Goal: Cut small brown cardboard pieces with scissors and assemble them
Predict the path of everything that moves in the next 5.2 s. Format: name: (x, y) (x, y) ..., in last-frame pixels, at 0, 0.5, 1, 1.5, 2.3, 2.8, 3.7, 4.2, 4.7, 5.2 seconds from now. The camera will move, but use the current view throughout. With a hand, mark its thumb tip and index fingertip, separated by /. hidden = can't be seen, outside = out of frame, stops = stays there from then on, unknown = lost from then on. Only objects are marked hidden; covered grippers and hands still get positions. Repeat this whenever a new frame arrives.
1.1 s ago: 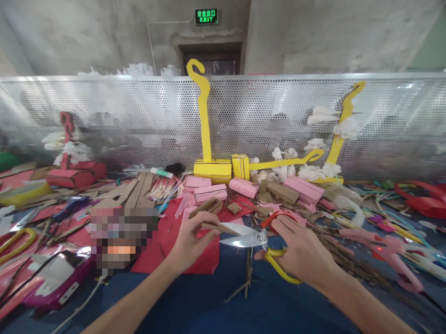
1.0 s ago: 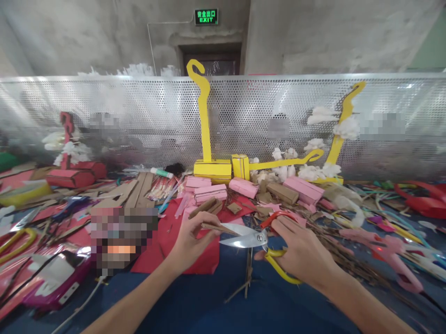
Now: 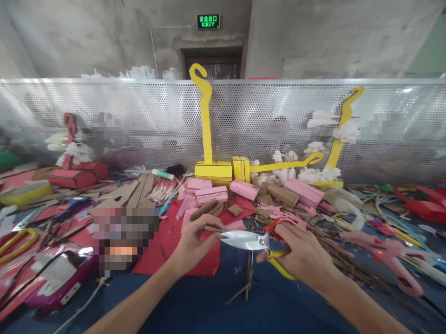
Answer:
scissors with yellow and red handles: (263, 242) (261, 238) (261, 241) (261, 242) (260, 244) (260, 246) (257, 247) (257, 253) (257, 249) (257, 249)
small brown cardboard square: (215, 230) (217, 229) (217, 230) (215, 231) (216, 234) (216, 235) (217, 238) (217, 242) stops
left hand: (223, 234)/(223, 231) (220, 232)/(221, 226) (220, 233)/(221, 227) (221, 235)/(222, 230) (221, 235)/(222, 231) (222, 237)/(222, 233) (225, 240)/(226, 234) (225, 246)/(227, 240) (226, 243)/(227, 238) (224, 242)/(232, 236)
right hand: (261, 246)/(278, 245) (260, 246)/(273, 235) (256, 250)/(270, 242) (260, 245)/(274, 246) (257, 251)/(267, 242) (259, 253)/(275, 252) (254, 259)/(265, 249) (252, 268)/(265, 255) (252, 265)/(263, 247) (258, 255)/(263, 238)

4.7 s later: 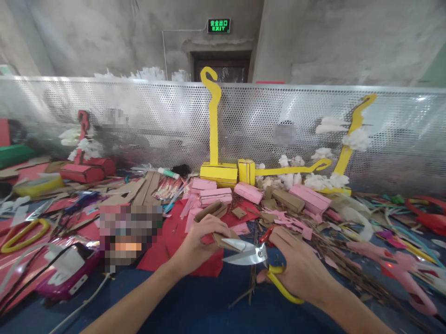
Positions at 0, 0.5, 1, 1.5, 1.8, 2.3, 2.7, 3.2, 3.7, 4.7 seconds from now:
scissors with yellow and red handles: (261, 253) (261, 253) (260, 261) (262, 264) (262, 266) (262, 256) (261, 258) (259, 260) (261, 262) (259, 252)
small brown cardboard square: (222, 241) (224, 244) (226, 251) (226, 254) (227, 253) (225, 248) (227, 250) (225, 251) (224, 252) (230, 245)
left hand: (231, 245)/(232, 240) (229, 243)/(237, 238) (232, 253)/(241, 247) (232, 252)/(242, 249) (230, 253)/(242, 251) (230, 247)/(240, 243) (230, 248)/(238, 243) (230, 250)/(239, 247) stops
right hand: (256, 269)/(267, 251) (262, 259)/(268, 243) (260, 267)/(270, 258) (259, 268)/(269, 257) (257, 271)/(270, 261) (262, 256)/(270, 251) (260, 261)/(268, 243) (264, 258)/(269, 257) (260, 262)/(277, 269) (252, 269)/(265, 250)

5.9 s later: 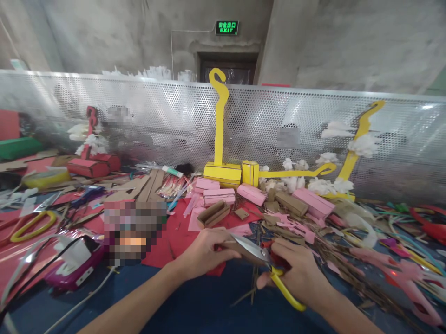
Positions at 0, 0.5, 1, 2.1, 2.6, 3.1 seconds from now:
scissors with yellow and red handles: (266, 258) (278, 232) (276, 236) (291, 229) (283, 235) (269, 241)
small brown cardboard square: (238, 250) (232, 235) (228, 223) (249, 233) (233, 228) (230, 229)
left hand: (241, 255)/(237, 256) (232, 229)/(236, 227) (216, 208)/(225, 209) (242, 258)/(248, 227) (234, 230)/(229, 227) (232, 232)/(231, 225)
right hand: (254, 280)/(278, 269) (270, 238)/(284, 241) (270, 244)/(271, 228) (270, 234)/(267, 239) (272, 243)/(269, 235) (266, 260)/(271, 241)

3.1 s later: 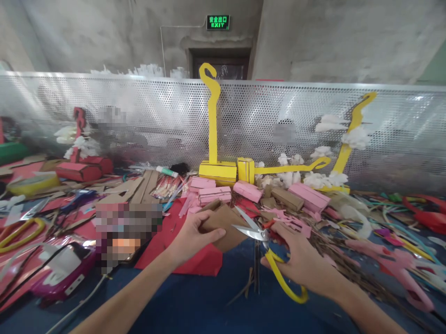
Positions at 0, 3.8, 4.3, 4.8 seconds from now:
scissors with yellow and red handles: (265, 238) (261, 247) (263, 251) (261, 247)
small brown cardboard square: (225, 227) (222, 237) stops
left hand: (226, 231)/(226, 223) (228, 241)/(234, 239) unknown
right hand: (262, 257)/(267, 237) (262, 271)/(266, 245) (255, 271)/(268, 257) (257, 267)/(267, 248)

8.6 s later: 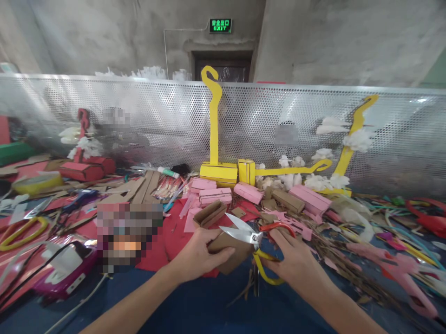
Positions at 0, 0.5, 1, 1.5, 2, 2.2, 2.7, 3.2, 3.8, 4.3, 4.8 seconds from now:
scissors with yellow and red handles: (256, 239) (257, 239) (271, 224) (268, 228) (262, 235) (267, 229) (267, 240) (269, 232) (270, 232) (269, 236) (268, 236)
small brown cardboard square: (230, 250) (230, 249) (227, 241) (223, 234) (222, 227) (223, 237) (226, 245) (224, 242) (220, 230) (215, 215) (214, 204)
right hand: (262, 254)/(264, 238) (260, 252)/(264, 238) (268, 240)/(273, 231) (268, 245)/(271, 233) (262, 249)/(266, 230) (262, 243)/(270, 234) (255, 252)/(261, 248) (261, 241)/(268, 241) (262, 238)/(268, 236) (263, 247)/(262, 229) (261, 245)/(259, 233)

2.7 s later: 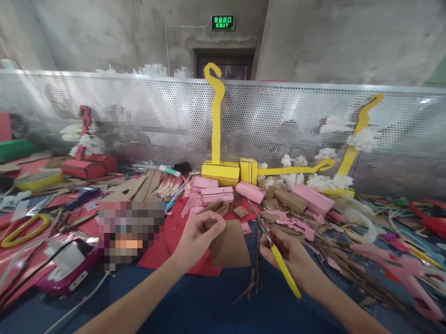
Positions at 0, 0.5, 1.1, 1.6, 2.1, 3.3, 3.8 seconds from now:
small brown cardboard square: (229, 244) (227, 241) (223, 229) (217, 213) (216, 203) (221, 213) (221, 213)
left hand: (225, 221)/(224, 227) (233, 240)/(236, 244) (224, 224)/(224, 213) (213, 207)/(206, 205) (214, 208)/(207, 201) (225, 224)/(224, 210) (226, 225)/(224, 209)
right hand: (258, 251)/(263, 248) (264, 241)/(271, 241) (265, 238)/(270, 235) (266, 247)/(264, 229) (264, 245)/(262, 233) (260, 260)/(272, 256) (256, 267)/(274, 260)

